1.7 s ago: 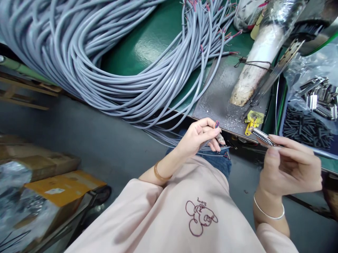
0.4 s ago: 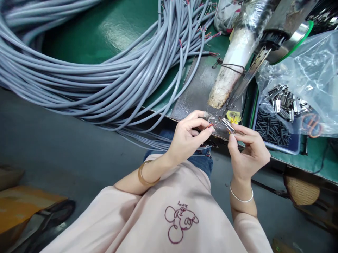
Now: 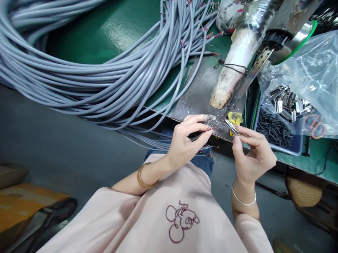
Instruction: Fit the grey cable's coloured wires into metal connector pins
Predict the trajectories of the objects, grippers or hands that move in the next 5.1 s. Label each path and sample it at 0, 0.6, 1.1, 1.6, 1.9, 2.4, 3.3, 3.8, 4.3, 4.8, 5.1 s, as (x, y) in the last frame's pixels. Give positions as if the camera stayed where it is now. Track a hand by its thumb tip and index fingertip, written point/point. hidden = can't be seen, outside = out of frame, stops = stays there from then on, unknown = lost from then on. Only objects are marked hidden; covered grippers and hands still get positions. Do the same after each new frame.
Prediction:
metal multi-pin connector: (231, 126) (226, 128) (225, 125) (226, 123) (224, 124) (225, 122) (224, 127) (223, 129) (222, 129) (222, 124) (224, 122)
grey cable with coloured wires: (208, 129) (211, 129) (212, 125) (212, 123) (211, 123) (212, 122) (213, 125) (212, 128) (211, 128) (207, 127) (208, 124)
left hand: (211, 131)/(214, 134) (217, 132)/(212, 139) (221, 127)/(216, 132) (222, 125)/(216, 130) (221, 126)/(214, 130) (221, 124)/(215, 129) (217, 129)/(211, 126) (217, 131)/(212, 131) (221, 135)/(212, 133) (216, 126)/(210, 130) (218, 124)/(212, 128)
right hand: (235, 137)/(236, 140) (231, 138)/(234, 142) (228, 135)/(230, 138) (228, 132)/(229, 133) (228, 134)/(229, 136) (227, 130)/(228, 132) (228, 136)/(231, 139) (227, 137)/(231, 140) (227, 136)/(230, 139) (225, 134)/(227, 136) (226, 131)/(227, 132)

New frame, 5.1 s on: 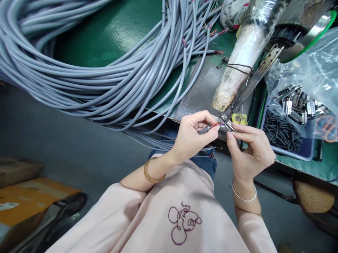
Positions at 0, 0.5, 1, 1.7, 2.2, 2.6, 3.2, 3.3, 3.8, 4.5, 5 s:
metal multi-pin connector: (227, 124) (224, 126) (226, 124) (224, 124) (230, 138) (226, 137) (223, 132) (222, 133) (223, 127) (226, 124) (227, 125)
grey cable with coloured wires: (210, 127) (209, 128) (209, 128) (208, 129) (218, 135) (216, 139) (211, 135) (210, 135) (208, 133) (209, 129) (210, 128)
left hand: (221, 127)/(214, 131) (219, 130)/(211, 131) (221, 128)/(216, 131) (219, 130)/(215, 133) (219, 140)/(221, 139) (217, 147)/(226, 143) (219, 138)/(213, 138) (220, 140)/(212, 139) (221, 134)/(214, 136) (219, 126)/(214, 132) (219, 128)/(215, 132)
right hand: (229, 134)/(230, 136) (226, 136)/(229, 141) (226, 133)/(229, 136) (226, 134)/(229, 137) (250, 145)/(253, 139) (227, 144)/(226, 134) (235, 150)/(236, 139) (246, 148)/(253, 138) (226, 139)/(227, 139) (226, 133)/(229, 138) (226, 134)/(228, 138)

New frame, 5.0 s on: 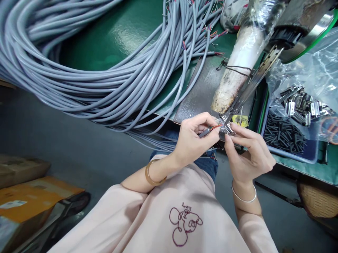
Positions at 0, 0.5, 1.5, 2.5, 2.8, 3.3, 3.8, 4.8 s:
grey cable with coloured wires: (210, 130) (211, 133) (212, 130) (210, 136) (215, 137) (219, 140) (211, 135) (209, 131)
left hand: (220, 130)/(215, 134) (220, 135)/(213, 137) (222, 130)/(216, 132) (220, 139)/(214, 132) (216, 139)/(215, 137) (222, 143)/(215, 141) (222, 137)/(213, 138) (221, 133)/(213, 133)
right hand: (227, 136)/(228, 140) (257, 151)/(263, 149) (230, 136)/(232, 140) (230, 141)/(232, 147) (232, 141)/(237, 146) (233, 141)/(237, 145) (228, 140)/(230, 144) (227, 135)/(230, 138)

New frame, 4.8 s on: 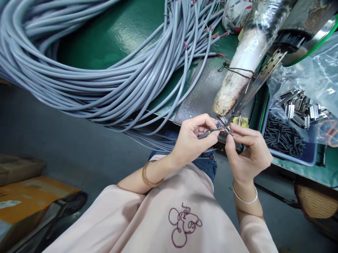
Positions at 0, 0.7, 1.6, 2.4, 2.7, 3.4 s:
metal multi-pin connector: (225, 124) (224, 125) (221, 127) (218, 154) (216, 155) (224, 146)
grey cable with coloured wires: (210, 132) (212, 131) (209, 133) (209, 161) (210, 163) (215, 151)
left hand: (222, 134)/(214, 134) (222, 133)/(211, 134) (221, 136)/(211, 136) (222, 173)/(220, 157) (221, 175)/(217, 160) (225, 159)/(220, 147)
right hand: (227, 136)/(230, 140) (228, 137)/(230, 141) (223, 139)/(225, 145) (222, 164)/(220, 151) (226, 162)/(221, 154) (223, 156)/(220, 144)

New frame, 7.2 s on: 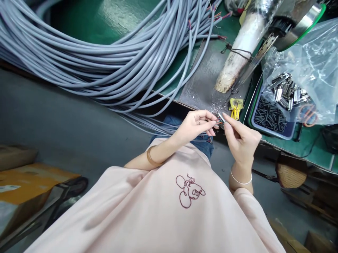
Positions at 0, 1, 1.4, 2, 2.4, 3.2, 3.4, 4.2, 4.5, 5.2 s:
metal multi-pin connector: (221, 118) (220, 118) (218, 123) (217, 119) (219, 121) (220, 124) (221, 123) (221, 117) (219, 112) (223, 104)
grey cable with coloured wires: (215, 122) (213, 122) (212, 124) (211, 121) (213, 124) (213, 129) (213, 132) (214, 120) (213, 115) (216, 107)
left hand: (219, 124)/(216, 122) (217, 124)/(215, 121) (215, 127)/(213, 125) (214, 122)/(212, 122) (217, 125)/(215, 123) (211, 133)/(209, 133) (213, 132)/(210, 131) (218, 121)/(210, 122) (217, 116)/(209, 117) (222, 108)/(216, 109)
right hand: (227, 125)/(224, 115) (226, 124)/(221, 118) (222, 127)/(218, 120) (221, 127)/(219, 119) (222, 128)/(220, 118) (230, 137)/(227, 129) (216, 136)/(217, 129) (231, 124)/(229, 116) (242, 125)/(248, 118) (226, 115)/(226, 117)

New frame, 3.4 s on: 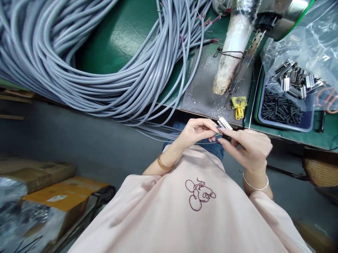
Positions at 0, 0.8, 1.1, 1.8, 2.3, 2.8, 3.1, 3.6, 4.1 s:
metal multi-pin connector: (224, 124) (224, 118) (221, 113) (224, 104) (225, 107) (225, 108) (224, 108) (223, 109) (225, 113)
grey cable with coloured wires: (218, 134) (217, 121) (216, 117) (218, 109) (217, 111) (219, 112) (218, 110) (217, 110) (219, 118)
left hand: (218, 134)/(216, 133) (222, 122)/(214, 124) (220, 118)/(213, 120) (224, 109)/(218, 111) (222, 111)/(217, 114) (224, 113)/(217, 114) (223, 110)/(217, 110) (222, 110)/(215, 112) (225, 118)/(219, 116)
right hand: (221, 138)/(221, 130) (235, 123)/(233, 115) (247, 123)/(252, 115) (229, 115)/(230, 118) (228, 118)/(230, 120) (231, 117)/(232, 119) (230, 116)/(231, 119) (228, 118)/(229, 121) (232, 119)/(235, 121)

